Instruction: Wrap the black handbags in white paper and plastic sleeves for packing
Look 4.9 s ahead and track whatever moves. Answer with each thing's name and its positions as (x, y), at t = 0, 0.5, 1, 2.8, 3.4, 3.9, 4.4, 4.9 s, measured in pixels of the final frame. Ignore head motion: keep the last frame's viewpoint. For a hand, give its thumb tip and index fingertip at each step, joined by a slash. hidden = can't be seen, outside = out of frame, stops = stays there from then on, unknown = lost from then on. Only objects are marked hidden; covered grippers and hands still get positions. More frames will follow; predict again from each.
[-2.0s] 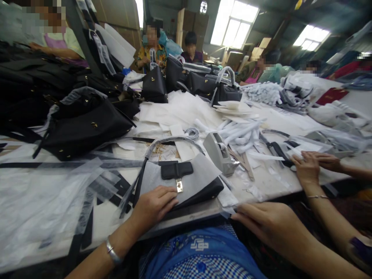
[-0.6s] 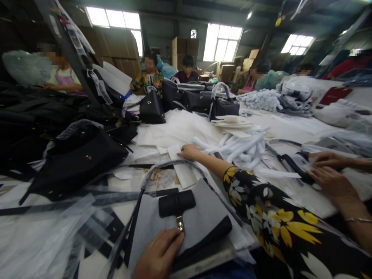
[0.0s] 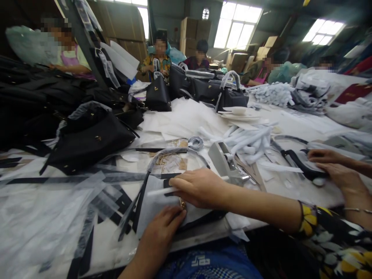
black handbag with gold clasp: (174, 203) (176, 204) (175, 203) hidden (180, 199) (182, 203) (179, 204) (179, 201)
white foam sheet: (174, 189) (176, 203) (171, 202) hidden (185, 204) (191, 199) (190, 199) (187, 202)
white foam tube: hidden hidden hidden (243, 143) (252, 159) (206, 239) (199, 226) hidden
right hand: (182, 191)/(176, 187) (187, 200)/(174, 188) (182, 193)/(172, 185) (248, 140)/(246, 138) (285, 168)/(270, 154) (206, 243)/(198, 236) (197, 244)/(186, 235) (230, 241)/(221, 239)

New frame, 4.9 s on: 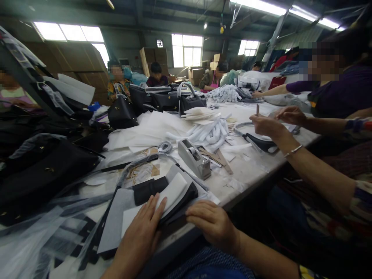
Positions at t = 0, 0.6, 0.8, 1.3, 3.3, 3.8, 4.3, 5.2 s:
black handbag with gold clasp: (148, 205) (157, 200) (151, 204) (149, 205) (131, 208) (129, 203) (130, 203) (126, 210)
white foam sheet: (157, 203) (163, 200) (159, 203) (156, 205) (118, 209) (119, 205) (121, 205) (117, 209)
translucent plastic strip: hidden hidden hidden hidden hidden hidden (200, 198) (180, 253)
left hand: (152, 224)/(165, 201) (164, 230)/(164, 199) (155, 227)/(166, 199) (167, 218)/(168, 198) (146, 202)/(139, 180) (143, 202)/(138, 181) (145, 202)/(140, 181) (148, 203)/(145, 183)
right hand: (196, 220)/(186, 221) (198, 207)/(194, 202) (200, 206)/(191, 204) (188, 202)/(177, 199) unknown

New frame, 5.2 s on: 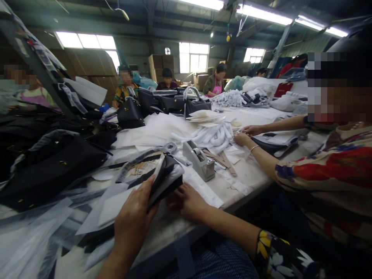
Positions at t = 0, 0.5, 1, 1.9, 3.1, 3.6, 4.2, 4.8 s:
black handbag with gold clasp: (134, 201) (146, 203) (150, 201) stops
white foam sheet: (125, 200) (152, 205) stops
left hand: (154, 197)/(152, 177) (168, 213)/(180, 197) (169, 214)/(181, 200) (165, 213)/(180, 197) (165, 212)/(176, 195) (176, 209)/(179, 195) (176, 209)/(180, 197) (175, 211)/(181, 198)
right hand: (169, 206)/(167, 190) (179, 186)/(176, 188) (166, 160)/(168, 157) (176, 176)/(175, 175) (183, 208)/(177, 202) (182, 204)/(181, 205) (166, 186)/(163, 178) (173, 183)/(172, 183)

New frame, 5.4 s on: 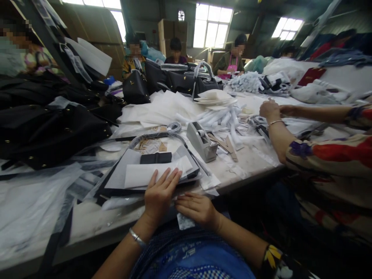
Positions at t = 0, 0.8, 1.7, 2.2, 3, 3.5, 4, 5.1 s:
translucent plastic strip: (185, 220) (179, 172) (178, 165) (180, 166) (180, 167) (180, 167) (179, 167) (181, 171)
piece of clear tape: hidden hidden hidden (206, 138) (212, 141) (215, 152) (212, 160) (175, 162)
left hand: (174, 183)/(181, 172) (174, 183)/(179, 177) (169, 186)/(180, 173) (166, 186)/(180, 174) (165, 186)/(180, 175) (166, 186)/(180, 175) (167, 186)/(181, 174) (174, 187)/(182, 176)
right hand: (183, 211)/(175, 210) (183, 169)/(172, 168) (178, 156)/(174, 144) (205, 133)/(207, 139) (216, 136)/(216, 139) (217, 150)/(217, 154) (213, 161)/(212, 162) (175, 168)/(175, 157)

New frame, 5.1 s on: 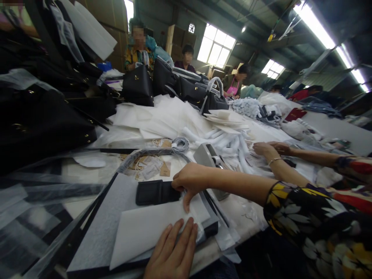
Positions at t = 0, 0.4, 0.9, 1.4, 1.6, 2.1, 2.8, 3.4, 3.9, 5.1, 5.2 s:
black handbag with gold clasp: (145, 221) (147, 219) (148, 221) (155, 223) (156, 219) (157, 214) (145, 195) (141, 189) (140, 192) (146, 194) (144, 192)
white foam sheet: (157, 229) (159, 224) (159, 224) (163, 225) (163, 224) (165, 217) (144, 194) (135, 180) hidden hidden hidden
white foam tube: hidden hidden hidden hidden hidden hidden (157, 205) (145, 194) (145, 195) (149, 200) (147, 197)
translucent plastic strip: (195, 221) (191, 216) (194, 219) (196, 221) (192, 217) (191, 217) (172, 171) (162, 164) (162, 165) (169, 168) (169, 165)
translucent plastic strip: hidden hidden hidden hidden hidden outside outside (207, 198) (199, 225) (204, 253) (204, 253)
left hand: (185, 251)/(196, 230) (182, 245)/(195, 228) (178, 245)/(196, 227) (188, 252)/(196, 232) (153, 268)/(169, 236) (123, 259)/(143, 233) (132, 242)/(131, 224) (118, 237)/(108, 214) (117, 233)/(109, 214) (120, 234)/(114, 210) (121, 233)/(113, 210)
right hand: (184, 211)/(184, 192) (183, 199)/(178, 185) (178, 190)/(174, 180) (202, 251)/(191, 227) (206, 238)/(191, 229) outside outside/(153, 246) (201, 206)/(197, 197) (189, 247)/(184, 242) outside outside/(209, 251)

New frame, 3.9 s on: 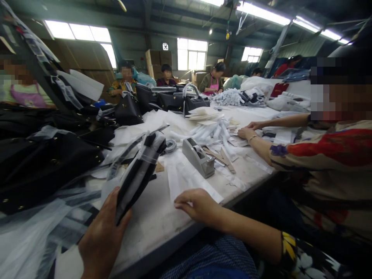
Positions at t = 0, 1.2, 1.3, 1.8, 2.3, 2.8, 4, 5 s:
black handbag with gold clasp: (135, 177) (140, 179) (139, 178) (131, 177) (122, 176) (130, 176) (113, 157) (162, 208)
white foam tube: (138, 178) (143, 183) (142, 181) (132, 182) (121, 182) (130, 183) (111, 166) hidden
translucent plastic strip: (146, 157) (153, 159) (153, 157) (140, 158) (128, 155) (139, 158) (118, 141) hidden
translucent plastic strip: (174, 186) (180, 201) (180, 201) (172, 206) (168, 217) (168, 217) (168, 217) hidden
left hand: (126, 205)/(115, 187) (129, 207)/(120, 188) (129, 206)/(119, 188) (122, 210)/(106, 196) (117, 208)/(94, 196) (120, 210)/(103, 198) (107, 201)/(78, 187) (153, 247)/(170, 230)
right hand: (176, 206)/(175, 206) (202, 243)/(200, 228) (193, 223)/(191, 205) (164, 242)/(158, 212) (155, 200)/(165, 180) (151, 197)/(149, 183) (138, 160)/(134, 156) (163, 182)/(159, 179)

